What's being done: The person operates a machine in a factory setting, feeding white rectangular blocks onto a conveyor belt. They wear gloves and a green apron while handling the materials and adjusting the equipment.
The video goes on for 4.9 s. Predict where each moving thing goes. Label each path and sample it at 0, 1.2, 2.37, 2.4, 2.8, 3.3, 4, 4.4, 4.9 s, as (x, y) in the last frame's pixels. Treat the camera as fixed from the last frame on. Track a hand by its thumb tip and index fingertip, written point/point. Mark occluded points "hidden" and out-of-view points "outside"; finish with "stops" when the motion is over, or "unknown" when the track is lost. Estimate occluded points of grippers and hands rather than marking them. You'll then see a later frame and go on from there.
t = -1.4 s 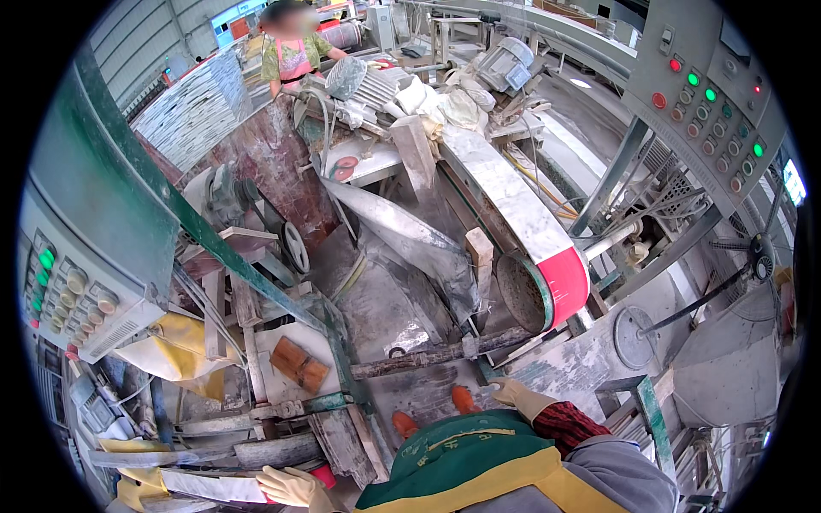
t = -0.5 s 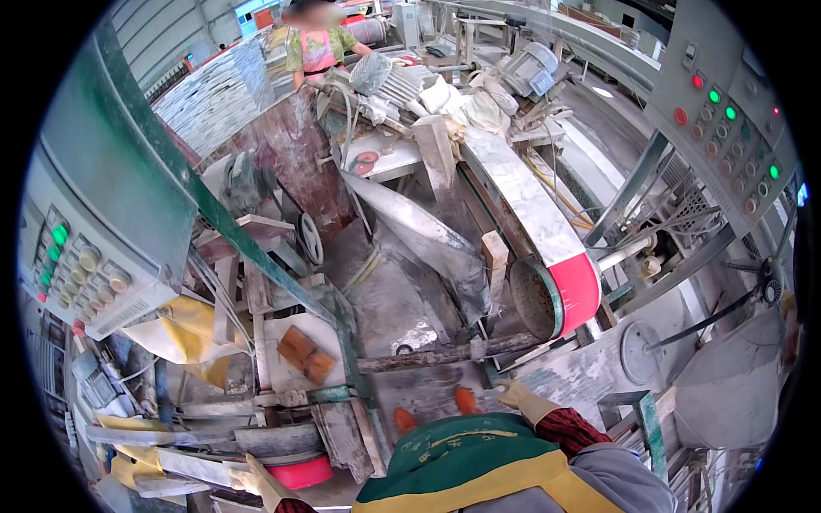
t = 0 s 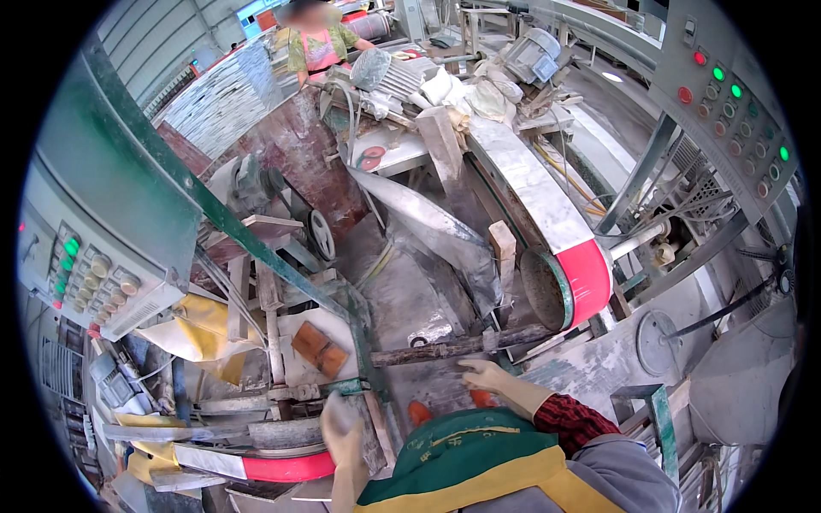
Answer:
white rectangular marble tile: (340, 414) (578, 254) (577, 243) stops
white rectangular marble tile: hidden hidden hidden hidden (279, 461) (477, 320) (599, 259) (597, 261) (583, 254)
left hand: (363, 422)/(335, 404) (289, 448)/(265, 446) (255, 447)/(237, 444) (255, 447)/(237, 444) (284, 454)/(262, 449) (457, 365)/(449, 331) (276, 457)/(263, 454) (279, 449)/(262, 449) (253, 443)/(228, 447)
right hand: (463, 374)/(457, 364) (565, 267)/(579, 259) (512, 366)/(511, 352) (511, 365)/(510, 352) (489, 377)/(488, 365) (449, 337)/(463, 305) (569, 275)/(593, 267) (572, 270)/(579, 268) (566, 312)/(584, 302)

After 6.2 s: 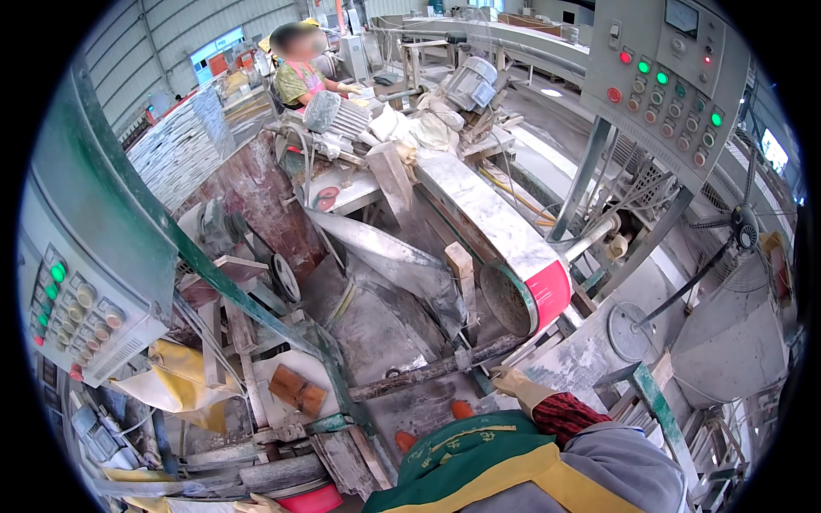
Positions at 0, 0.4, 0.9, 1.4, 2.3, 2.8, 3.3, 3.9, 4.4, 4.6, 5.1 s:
white rectangular marble tile: hidden hidden hidden hidden (288, 498) (446, 321) (543, 267) (537, 262) (535, 255) stops
left hand: (248, 493)/(234, 506) (251, 493)/(237, 505) (253, 494)/(241, 505) (259, 496)/(248, 508) (302, 490)/(278, 493) (442, 391)/(433, 353) (270, 487)/(245, 482) (275, 503)/(253, 502) (242, 488)/(221, 490) (248, 489)/(229, 496) (248, 491)/(239, 496)
right hand: (495, 382)/(491, 370) (491, 386)/(488, 372) (488, 393)/(484, 379) (487, 394)/(483, 381) (459, 389)/(453, 381) (431, 348)/(434, 317) (533, 282)/(550, 271) (528, 271)/(542, 275) (544, 354)/(554, 340) (536, 401)/(536, 388) (473, 383)/(468, 368)

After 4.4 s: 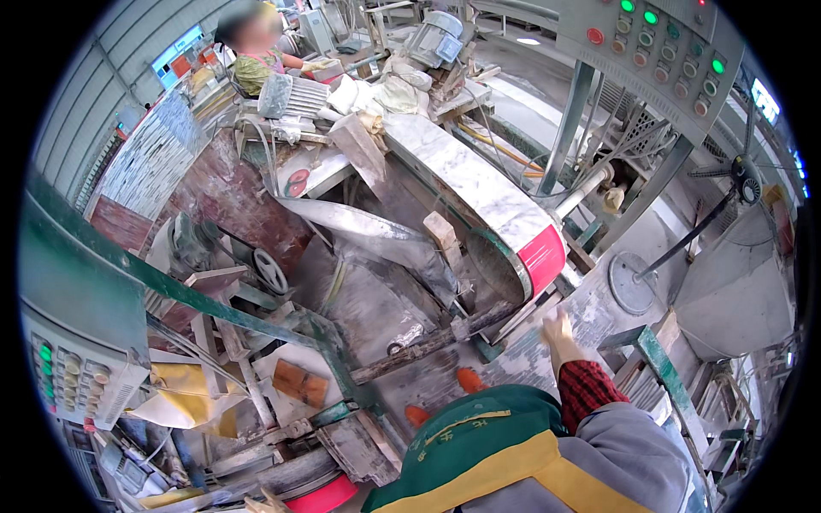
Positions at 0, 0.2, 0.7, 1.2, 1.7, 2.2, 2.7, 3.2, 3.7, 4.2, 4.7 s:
white rectangular marble tile: hidden hidden hidden hidden hidden outside outside (311, 456) (463, 290) (526, 231) (527, 229)
left hand: (263, 492)/(245, 498) (267, 493)/(253, 503) (267, 496)/(261, 502) (270, 496)/(264, 503) (273, 496)/(267, 502) (277, 495)/(270, 501) (278, 504)/(256, 512) (335, 454)/(302, 446) (409, 391)/(394, 354) (301, 502)/(275, 501) (285, 491)/(266, 497)
right hand: (542, 318)/(552, 302) (540, 367)/(538, 352) (470, 357)/(463, 341) (505, 359)/(499, 348) (497, 363)/(491, 350) (494, 369)/(488, 355) (484, 367)/(476, 353) (451, 363)/(443, 352) (467, 306)/(478, 271) (523, 243)/(541, 227) (520, 240)/(534, 234)

